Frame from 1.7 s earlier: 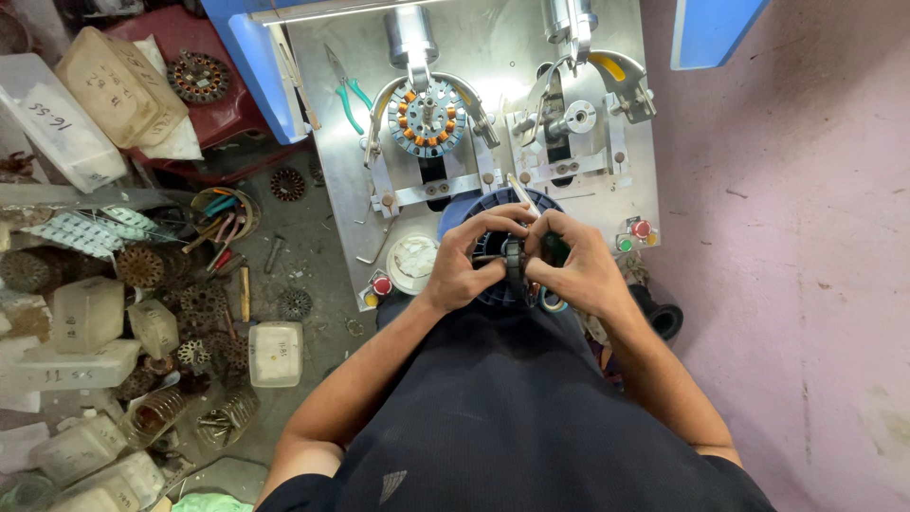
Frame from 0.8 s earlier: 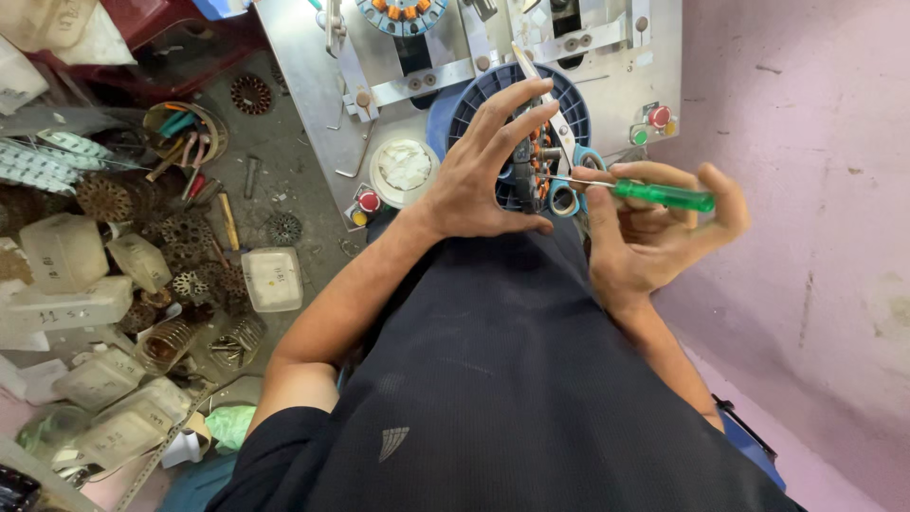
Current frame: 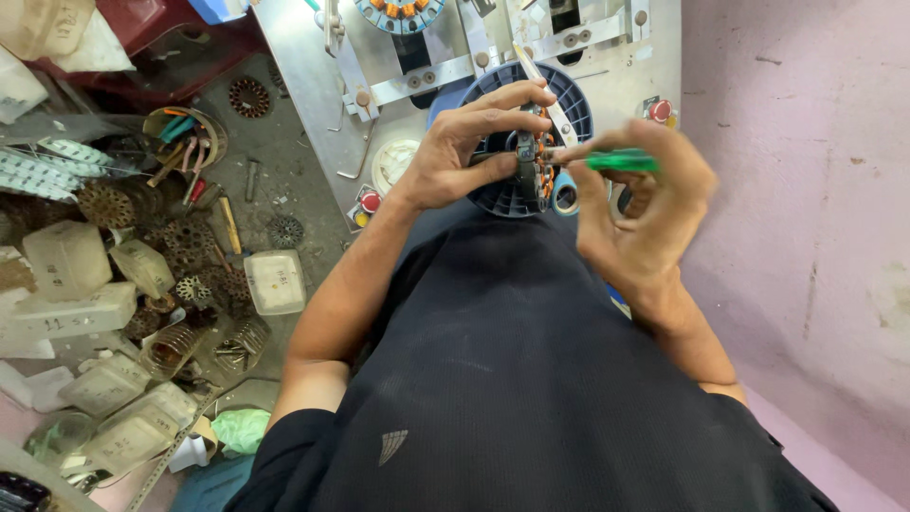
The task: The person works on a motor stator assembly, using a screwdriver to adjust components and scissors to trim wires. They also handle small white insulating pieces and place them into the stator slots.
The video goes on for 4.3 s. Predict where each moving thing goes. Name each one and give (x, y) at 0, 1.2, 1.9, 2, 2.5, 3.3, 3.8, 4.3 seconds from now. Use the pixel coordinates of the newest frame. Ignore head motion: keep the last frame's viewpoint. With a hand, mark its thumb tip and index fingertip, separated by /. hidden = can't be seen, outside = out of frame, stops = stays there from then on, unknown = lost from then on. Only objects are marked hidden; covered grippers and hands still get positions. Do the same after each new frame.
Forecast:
copper-wound stator with long shaft: (530, 162) (564, 168) stops
green-handled screwdriver: (609, 161) hidden (590, 192) (589, 188) (605, 196) (632, 209) (643, 207) (607, 246)
blue-handled scissors: (567, 134) (567, 134) (573, 136) (571, 135) (579, 151) (599, 159) (619, 164) (564, 192)
small white insulating piece: hidden hidden hidden hidden hidden hidden (411, 153) (490, 66)
left hand: (520, 168)/(542, 131) (527, 170)/(545, 137) (417, 158)/(416, 151) (418, 157)/(417, 154) (417, 156)/(417, 158) (420, 167)/(423, 154) (417, 153)/(413, 138) (496, 79)/(484, 55)
right hand: (576, 161)/(637, 123) (559, 171)/(571, 156) (568, 197)/(589, 169) (567, 196)/(590, 161) (580, 198)/(596, 177) (599, 209)/(604, 187) (594, 217)/(610, 189) (554, 272)/(553, 228)

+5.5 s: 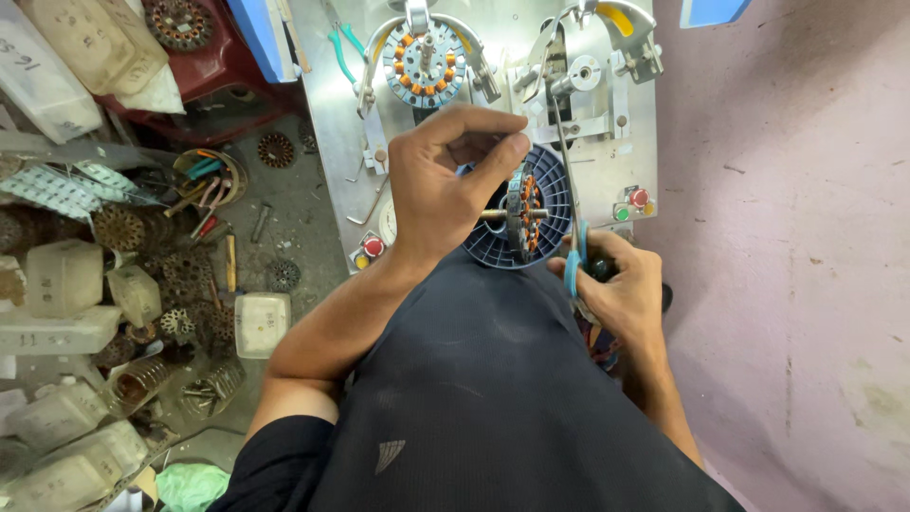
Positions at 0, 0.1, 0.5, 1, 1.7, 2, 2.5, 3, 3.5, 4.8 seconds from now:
copper-wound stator with long shaft: (522, 213) (522, 213) (522, 213) (522, 213) (522, 213) (522, 213) (522, 213) (522, 213) (522, 213) (517, 186)
green-handled screwdriver: (601, 269) (601, 246) (615, 253) (596, 271) (593, 263) (607, 258) (614, 264) (605, 268) (596, 270) (583, 243)
blue-handled scissors: (573, 220) (580, 203) (557, 194) stops
small white insulating piece: (525, 129) (527, 144) (552, 217) (560, 221) (555, 228) (556, 224) (563, 233) (560, 228) (557, 230) (548, 214)
left hand: (519, 141)/(520, 128) (523, 149)/(525, 133) (545, 216)/(549, 202) (553, 226)/(557, 212) (549, 229)/(552, 216) (551, 224)/(551, 215) (557, 234)/(560, 222) (551, 230)/(554, 217) (546, 230)/(549, 220) (531, 222)/(542, 186)
right hand: (552, 267)/(571, 244) (566, 248)/(595, 230) (563, 235)/(576, 210) (562, 226)/(569, 221) (558, 229)/(566, 219) (558, 230)/(570, 218) (569, 228)/(582, 219) (562, 233)/(570, 221) (558, 235)/(570, 225) (551, 219)/(561, 213)

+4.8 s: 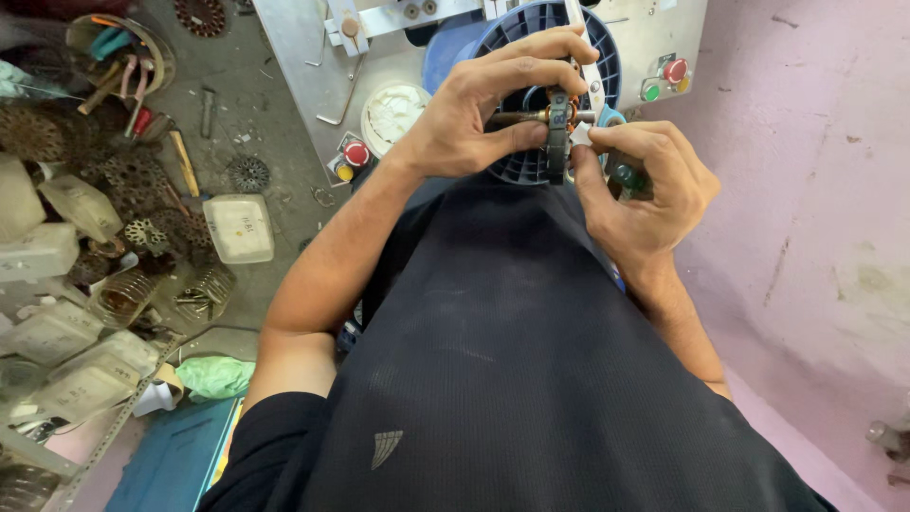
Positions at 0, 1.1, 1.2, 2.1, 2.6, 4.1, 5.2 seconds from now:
green-handled screwdriver: (626, 176) (622, 151) (645, 143) (643, 119) (624, 106) (710, 92) (681, 105)
left hand: (556, 144)/(575, 93) (552, 134)/(574, 92) (551, 136)/(577, 91) (540, 138)/(576, 95) (538, 124)/(573, 76) (585, 217)/(601, 90) (466, 5)/outside
right hand: (582, 141)/(600, 135) (578, 136)/(583, 127) (582, 138)/(588, 120) (567, 135)/(583, 118) (580, 127)/(594, 104) (741, 72)/(767, 48) (711, 87)/(741, 57)

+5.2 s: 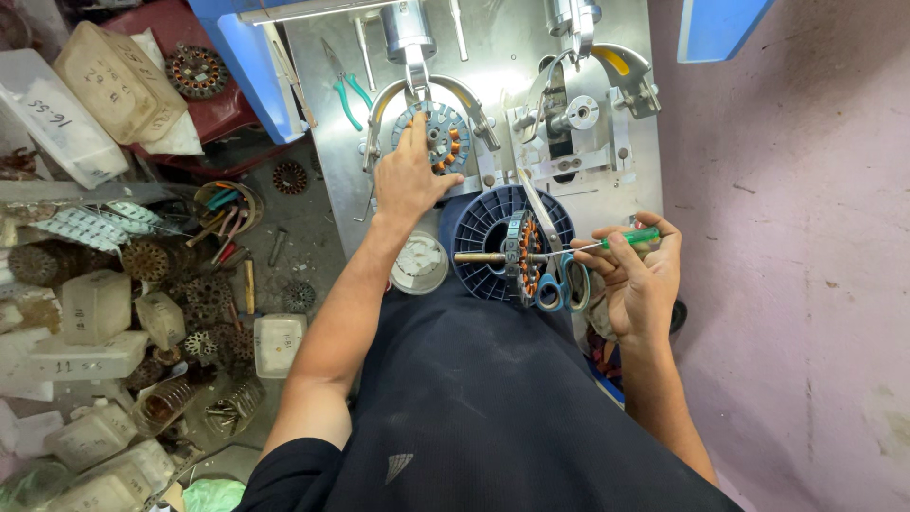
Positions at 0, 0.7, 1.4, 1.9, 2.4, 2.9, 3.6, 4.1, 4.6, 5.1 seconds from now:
green-handled screwdriver: (604, 243) (601, 248) (600, 253) (625, 246) (628, 248) (629, 250) (600, 284) (570, 310) (583, 284) (592, 253)
left hand: (462, 181)/(420, 111) (462, 163)/(406, 108) (459, 155)/(404, 98) (452, 160)/(429, 123) (499, 255)/(505, 215) (497, 231)/(499, 203) (547, 296)/(534, 209) (516, 269)/(533, 242) (513, 259)/(530, 234) (512, 257)/(529, 235)
right hand: (618, 232)/(639, 214) (613, 236)/(633, 219) (609, 242)/(632, 225) (616, 248)/(668, 220) (617, 250)/(668, 224) (615, 251)/(673, 226) (568, 276)/(646, 274) (555, 295)/(598, 329) (557, 274)/(597, 270) (564, 248)/(623, 224)

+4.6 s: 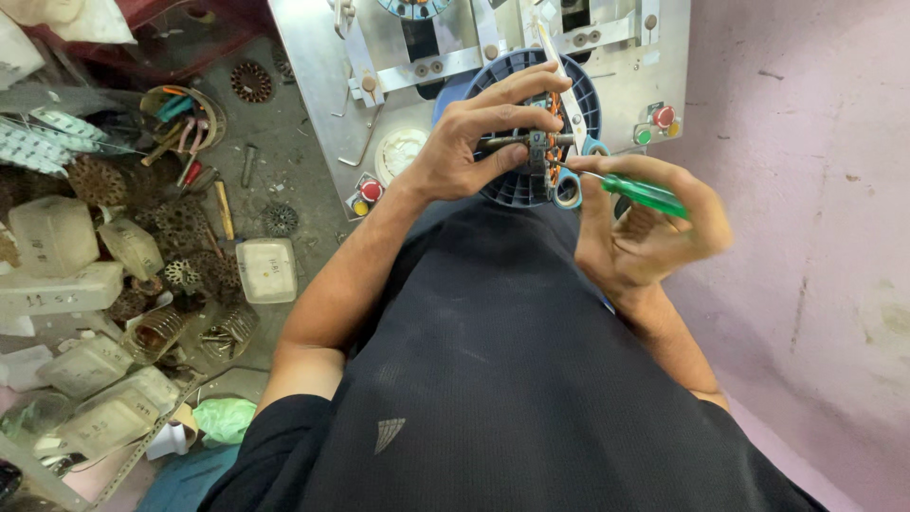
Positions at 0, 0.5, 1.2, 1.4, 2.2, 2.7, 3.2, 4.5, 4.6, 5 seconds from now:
green-handled screwdriver: (627, 188) (642, 146) (736, 442) outside (597, 182) (604, 185) (632, 201) (596, 249) (595, 250) (615, 248)
blue-handled scissors: (576, 121) (576, 121) (576, 121) (576, 121) (584, 123) (584, 130) (612, 150) (560, 187) (560, 185) (589, 178)
small white insulating piece: hidden hidden hidden hidden hidden hidden hidden (544, 48) (545, 50) (557, 34)
left hand: (532, 159)/(557, 125) (531, 157)/(555, 126) (553, 214)/(560, 76) (548, 200)/(557, 68) (421, 150)/(423, 142) (420, 160)/(421, 156) (432, 162)/(414, 156) (536, 58)/(536, 34) (538, 58)/(539, 34) (540, 53)/(544, 31)
right hand: (590, 176)/(655, 167) (601, 141)/(698, 102) (636, 327)/(723, 352) (539, 406)/(597, 438) (573, 190)/(602, 160) (583, 188)/(601, 161) (597, 193)/(619, 172) (538, 263)/(547, 234) (538, 262)/(545, 234) (555, 251)/(564, 226)

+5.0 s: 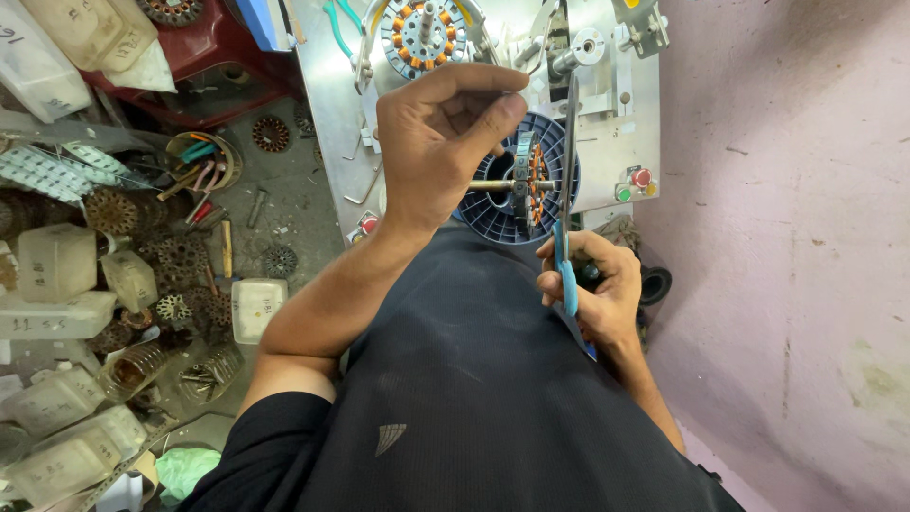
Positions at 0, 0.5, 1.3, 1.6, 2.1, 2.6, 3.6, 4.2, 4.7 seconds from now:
copper-wound stator with long shaft: (529, 185) (529, 185) (529, 185) (529, 185) (529, 185) (529, 185) (529, 185) (529, 185) (551, 178)
green-handled screwdriver: (589, 272) (577, 272) (575, 233) (586, 268) (585, 263) (576, 260) (591, 260) (602, 242) (607, 219)
blue-handled scissors: (564, 210) (549, 213) (565, 183) (565, 167) stops
small white insulating piece: (530, 87) (534, 88) (528, 172) (534, 238) (537, 228) (539, 226) (546, 224) (559, 217) (566, 188)
left hand: (518, 100)/(521, 85) (524, 101)/(524, 85) (521, 173)/(521, 162) (525, 235)/(526, 228) (530, 231)/(531, 220) (530, 220)/(534, 210) (538, 226)/(539, 211) (542, 222)/(550, 204) (538, 195)/(563, 158)
right hand: (536, 274)/(545, 253) (523, 277)/(534, 254) (556, 221)/(578, 203) (547, 241)/(549, 229) (542, 232)/(549, 221) (549, 226)/(553, 217) (549, 230)/(558, 216) (560, 233)/(570, 212) (568, 193)/(579, 186)

